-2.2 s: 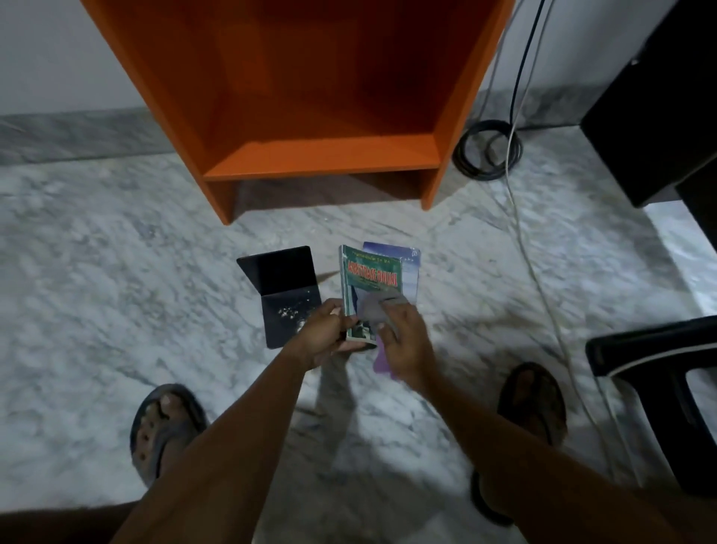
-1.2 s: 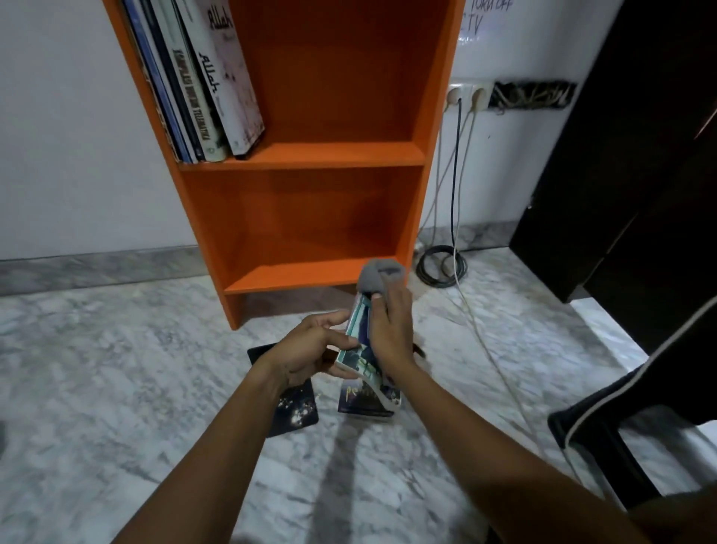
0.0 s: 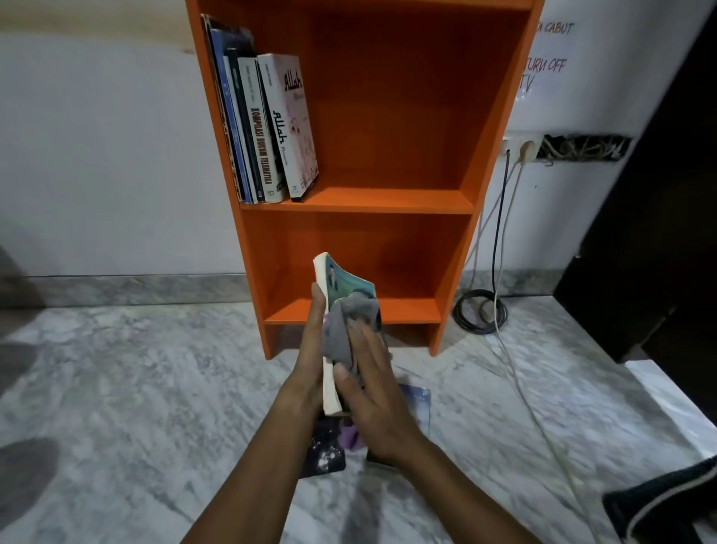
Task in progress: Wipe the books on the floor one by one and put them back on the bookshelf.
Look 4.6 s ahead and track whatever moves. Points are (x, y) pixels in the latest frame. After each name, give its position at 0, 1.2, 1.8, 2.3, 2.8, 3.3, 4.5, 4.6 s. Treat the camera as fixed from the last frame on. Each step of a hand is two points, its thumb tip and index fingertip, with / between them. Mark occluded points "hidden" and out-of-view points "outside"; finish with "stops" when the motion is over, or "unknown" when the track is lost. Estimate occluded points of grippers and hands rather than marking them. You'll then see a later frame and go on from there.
green paperback book: (339, 320) (363, 354) (366, 291) (351, 254) (371, 123) (337, 88) (305, 126) (304, 129)
grey and purple cloth: (348, 331) (400, 351) (406, 357) (364, 302) (445, 203) (405, 173) (337, 191) (340, 189)
left hand: (340, 288)/(363, 311) (336, 305)/(372, 308) (312, 282)/(297, 278) (341, 259)/(367, 269) (352, 132)/(360, 156) (329, 140)/(326, 116) (312, 178)/(300, 180) (316, 185)/(304, 187)
right hand: (334, 362)/(344, 314) (397, 299)/(400, 303) (386, 318)/(399, 295) (350, 323)/(360, 285) (429, 147)/(423, 136) (401, 132)/(408, 141) (334, 149)/(342, 168) (340, 147)/(344, 162)

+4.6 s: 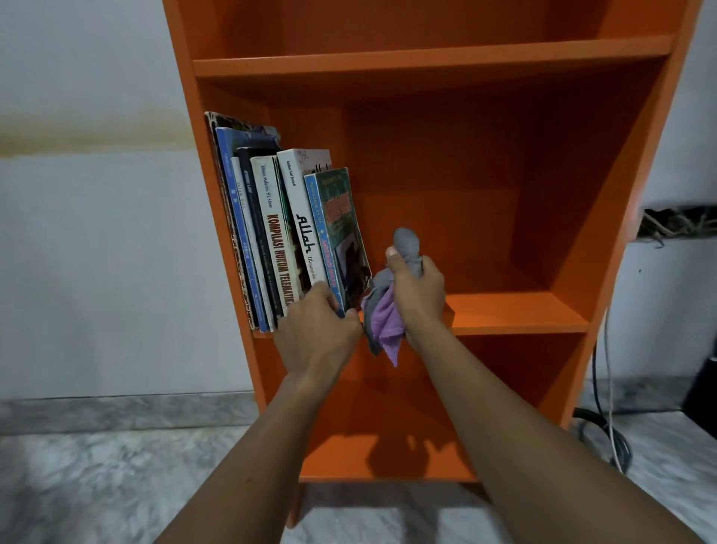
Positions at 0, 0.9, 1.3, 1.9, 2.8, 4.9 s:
grey and purple cloth: (388, 305) outside outside outside outside outside
left hand: (353, 303)/(338, 309) outside outside outside outside unknown
right hand: (385, 250)/(390, 268) outside outside outside outside/(536, 492) outside/(421, 534)

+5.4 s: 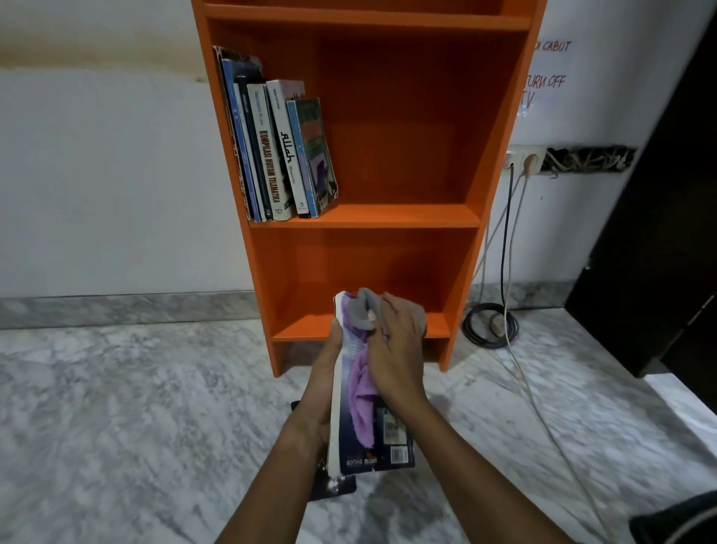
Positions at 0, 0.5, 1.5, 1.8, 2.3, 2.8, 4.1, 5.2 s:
blue paperback book: hidden (377, 406) (313, 332) (325, 266) (329, 251) (356, 125) (311, 147) (319, 159)
grey and purple cloth: (363, 359) (391, 354) (371, 379) (363, 318) (372, 296) (405, 178) (338, 209) (417, 450)
black metal bookend: (327, 480) (327, 480) (327, 480) (327, 480) (327, 480) hidden hidden (356, 399)
right hand: (374, 315)/(372, 293) (409, 310)/(402, 331) (358, 341)/(353, 334) (371, 324)/(364, 304) (376, 280)/(376, 245) (407, 136)/(397, 129) (328, 171)/(331, 182) (408, 412)/(409, 419)

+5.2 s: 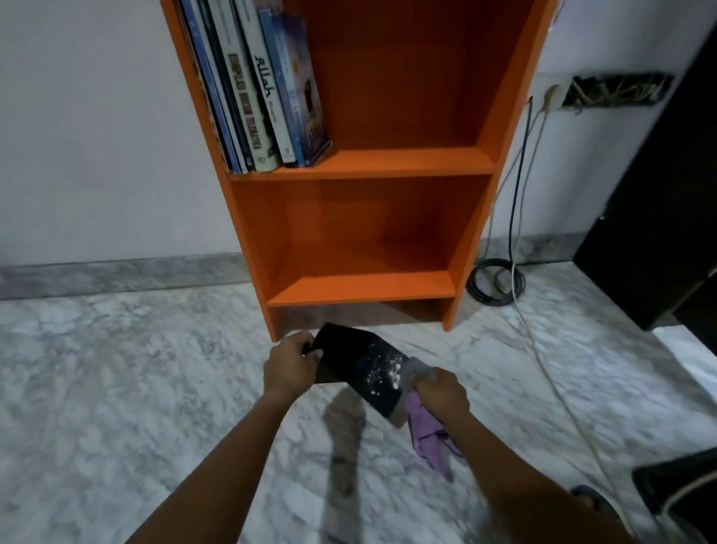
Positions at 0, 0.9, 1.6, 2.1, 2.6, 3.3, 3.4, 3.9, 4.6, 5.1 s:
grey and purple cloth: (423, 415) (444, 346) (372, 327) (362, 322) (420, 320) (404, 379) (411, 391) (307, 325) (394, 308) (404, 312)
black metal bookend: (358, 365) (367, 349) (370, 325) (362, 334) (383, 339) (349, 329) (343, 319) (345, 315) (349, 310) (360, 324)
left hand: (315, 351)/(310, 358) (352, 321)/(371, 353) (352, 307)/(370, 331) (355, 304)/(377, 334) (373, 312)/(388, 336) (327, 306)/(354, 315) (318, 294)/(347, 301) unknown
right hand: (413, 377)/(414, 384) (441, 306)/(439, 295) (382, 372)/(358, 345) (379, 339)/(362, 302) (434, 310)/(437, 287) (414, 390)/(380, 367) (413, 373)/(397, 365) (306, 338)/(308, 303) (397, 311)/(403, 283) (413, 325)/(408, 311)

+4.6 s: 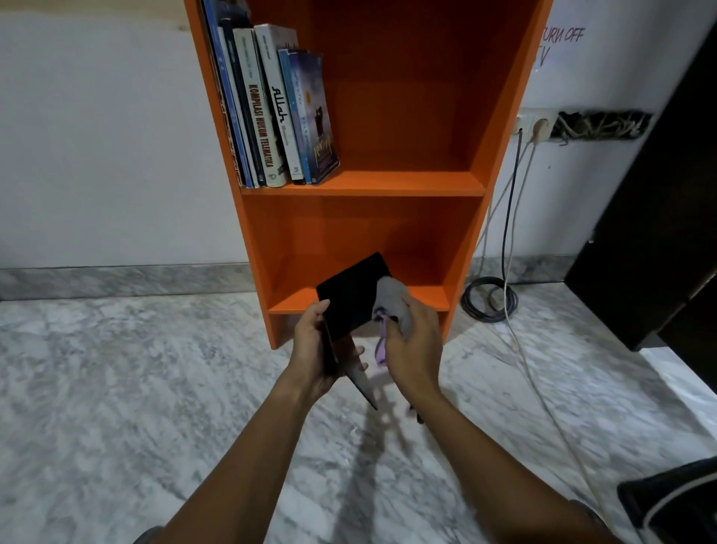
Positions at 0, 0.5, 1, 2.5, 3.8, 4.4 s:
grey and purple cloth: (389, 314) (398, 319) (421, 339) (382, 317) (336, 324) (387, 345)
black metal bookend: (347, 314) (357, 327) (341, 338) (348, 317) (319, 313) (347, 310)
left hand: (333, 300)/(353, 308) (342, 311)/(362, 322) (328, 316)/(348, 329) (361, 306)/(386, 306) (334, 281)/(360, 270) (377, 319)/(381, 342)
right hand: (392, 316)/(398, 292) (407, 331)/(403, 318) (394, 319)/(411, 323) (389, 271)/(377, 312) (334, 285)/(319, 260) (373, 287)/(359, 294)

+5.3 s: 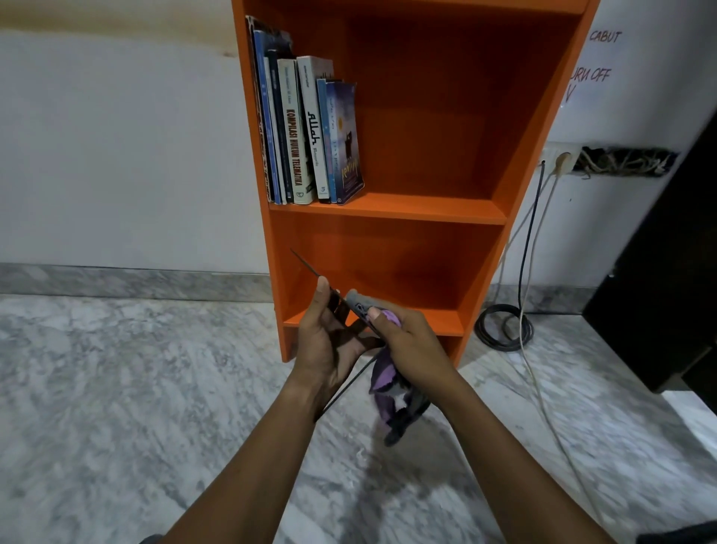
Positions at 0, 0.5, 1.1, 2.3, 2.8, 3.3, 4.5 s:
green paperback book: (326, 140) (326, 140) (326, 140) (324, 128) stops
blue paperback book: (345, 141) (345, 141) (345, 141) (343, 134) (341, 125) stops
grey and purple cloth: (387, 365) (387, 353) (418, 352) (400, 222) (386, 217) (386, 218) (384, 229)
black metal bookend: (342, 316) (355, 313) (397, 356) (392, 173) (373, 173) (374, 177) (376, 183)
bunch of white and blue books: (289, 123) (289, 123) (289, 123) (290, 103) (290, 107) (295, 110) (296, 107)
left hand: (331, 278)/(364, 287) (360, 284)/(369, 274) (400, 328)/(417, 309) (333, 146)/(260, 123) (353, 159)/(266, 141) (342, 172)/(267, 141) (342, 167)/(268, 133)
right hand: (369, 308)/(353, 296) (362, 290)/(347, 261) (413, 286)/(401, 300) (405, 177)/(411, 137) (390, 170)/(391, 135) (390, 177)/(393, 140) (385, 189)/(388, 158)

